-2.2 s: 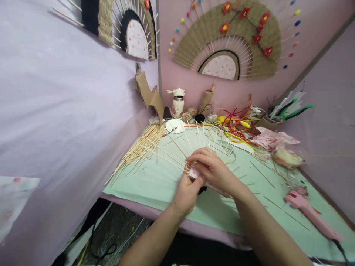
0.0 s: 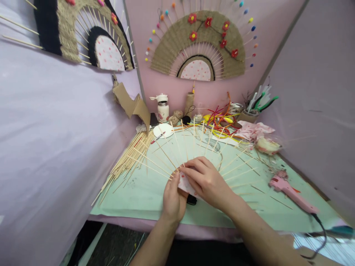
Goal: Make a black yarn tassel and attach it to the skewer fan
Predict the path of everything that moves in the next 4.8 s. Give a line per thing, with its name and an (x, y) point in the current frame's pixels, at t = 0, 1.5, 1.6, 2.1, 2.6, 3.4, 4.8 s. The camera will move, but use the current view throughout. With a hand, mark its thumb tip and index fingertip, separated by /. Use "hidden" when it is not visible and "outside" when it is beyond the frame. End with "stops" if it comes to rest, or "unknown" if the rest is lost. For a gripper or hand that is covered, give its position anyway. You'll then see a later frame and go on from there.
skewer fan with pink dotted base and black tassel: (190, 183) (192, 140) (194, 141) (192, 144) (191, 142) (184, 132) (190, 140)
braided jute cord: (220, 157) (196, 154) (197, 152) (198, 151) (197, 151) hidden hidden
left hand: (178, 171)/(183, 166) (191, 147)/(194, 130) (192, 151)/(198, 136) (188, 150)/(191, 138) (187, 150)/(190, 142) (172, 132)/(177, 135) (182, 141)/(183, 143)
right hand: (187, 174)/(178, 170) (210, 134)/(210, 135) (212, 135)/(212, 138) (214, 136)/(214, 138) (208, 137)/(209, 138) (187, 148)/(184, 145) (197, 141)/(191, 144)

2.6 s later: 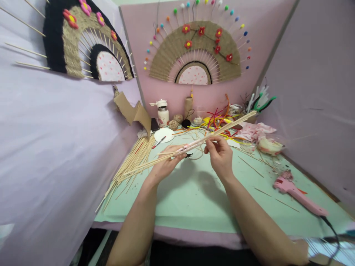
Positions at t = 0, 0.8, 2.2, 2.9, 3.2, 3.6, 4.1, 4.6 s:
skewer fan with pink dotted base and black tassel: (190, 146) (183, 137) (190, 145) (189, 145) (188, 146) (188, 145) (185, 145) (166, 137)
braided jute cord: (197, 155) hidden hidden hidden hidden hidden hidden (186, 150)
left hand: (187, 155)/(189, 147) (172, 137)/(176, 140) (182, 146)/(183, 148) (184, 147)/(187, 149) (177, 144)/(183, 146) (173, 141)/(187, 145) (180, 146)/(184, 154) (163, 141)/(166, 143)
right hand: (207, 141)/(208, 142) (187, 153)/(184, 149) (197, 145)/(192, 148) (196, 147)/(193, 148) (196, 148)/(193, 147) (198, 147)/(193, 148) (195, 150)/(190, 149) (187, 158)/(187, 154)

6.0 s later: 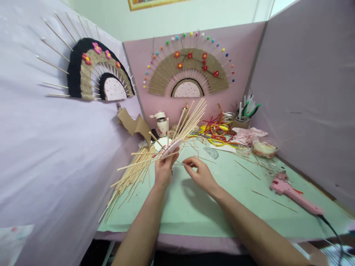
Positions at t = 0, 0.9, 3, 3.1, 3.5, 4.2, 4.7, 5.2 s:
skewer fan with pink dotted base and black tassel: (171, 149) (168, 144) (175, 148) (172, 147) (168, 136) (173, 138) stops
pink hot glue gun: (293, 194) hidden (176, 196) (183, 190) (199, 165) (189, 165) (196, 161) (196, 161)
braided jute cord: (183, 163) (192, 149) stops
left hand: (174, 152)/(172, 144) (169, 149)/(166, 141) (174, 154)/(177, 147) (172, 153)/(174, 145) (168, 140)/(168, 133) (172, 145)/(173, 136) (176, 139)/(176, 131) (176, 141)/(177, 131)

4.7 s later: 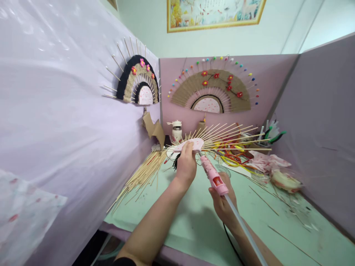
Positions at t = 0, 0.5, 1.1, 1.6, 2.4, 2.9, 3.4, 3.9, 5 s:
skewer fan with pink dotted base and black tassel: (190, 145) (191, 145) (190, 145) (188, 145) (189, 144) (204, 147) (212, 148) (217, 151) (214, 152)
pink hot glue gun: (214, 175) (214, 175) (212, 174) (214, 175) (263, 201) (296, 216) (326, 229) stops
braided jute cord: (208, 163) (208, 163) (208, 163) (208, 163) (208, 163) (208, 163) (229, 157) (233, 155) (218, 157)
left hand: (193, 150)/(194, 142) (193, 151)/(195, 142) (191, 153)/(194, 142) (190, 153)/(194, 142) (190, 152)/(191, 139) (202, 153)/(207, 144) (213, 154)/(216, 147) (215, 157)/(218, 150) (216, 158)/(212, 152)
right hand: (211, 185)/(208, 180) (211, 185)/(209, 181) (209, 185)/(207, 180) (210, 185)/(210, 183) (261, 209)/(264, 203) (287, 210)/(291, 207) (233, 158)/(231, 162) (239, 156)/(238, 156) (223, 157)/(223, 157)

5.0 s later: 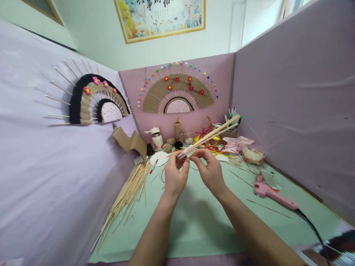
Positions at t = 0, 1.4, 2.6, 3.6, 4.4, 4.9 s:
skewer fan with pink dotted base and black tassel: (184, 153) (155, 146) (148, 169) (178, 200) stops
ball of jute twine: (167, 148) (167, 148) (167, 148) (167, 148) (171, 140) (177, 160)
braided jute cord: (190, 156) (187, 155) (214, 183) (207, 235) stops
left hand: (187, 158)/(184, 152) (152, 145)/(151, 147) (139, 177)/(142, 173) (163, 214)/(163, 206) (174, 143)/(169, 137) (179, 169)/(176, 154)
right hand: (193, 155)/(194, 155) (191, 153)/(188, 154) (230, 171)/(225, 168) (230, 181)/(222, 177) (227, 179)/(222, 171) (190, 168)/(184, 158)

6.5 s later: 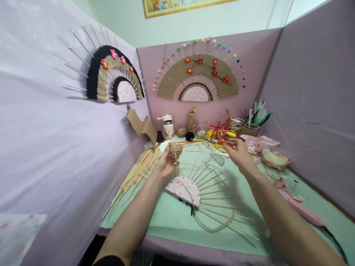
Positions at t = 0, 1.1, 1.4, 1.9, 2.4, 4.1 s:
ball of jute twine: (175, 151) (184, 150) (183, 152) (184, 152) (185, 155) (181, 136)
left hand: (170, 145)/(175, 146) (186, 158)/(179, 151) (186, 160)/(182, 152) (182, 158)/(180, 156) (180, 161)/(178, 156) (180, 132)/(179, 132)

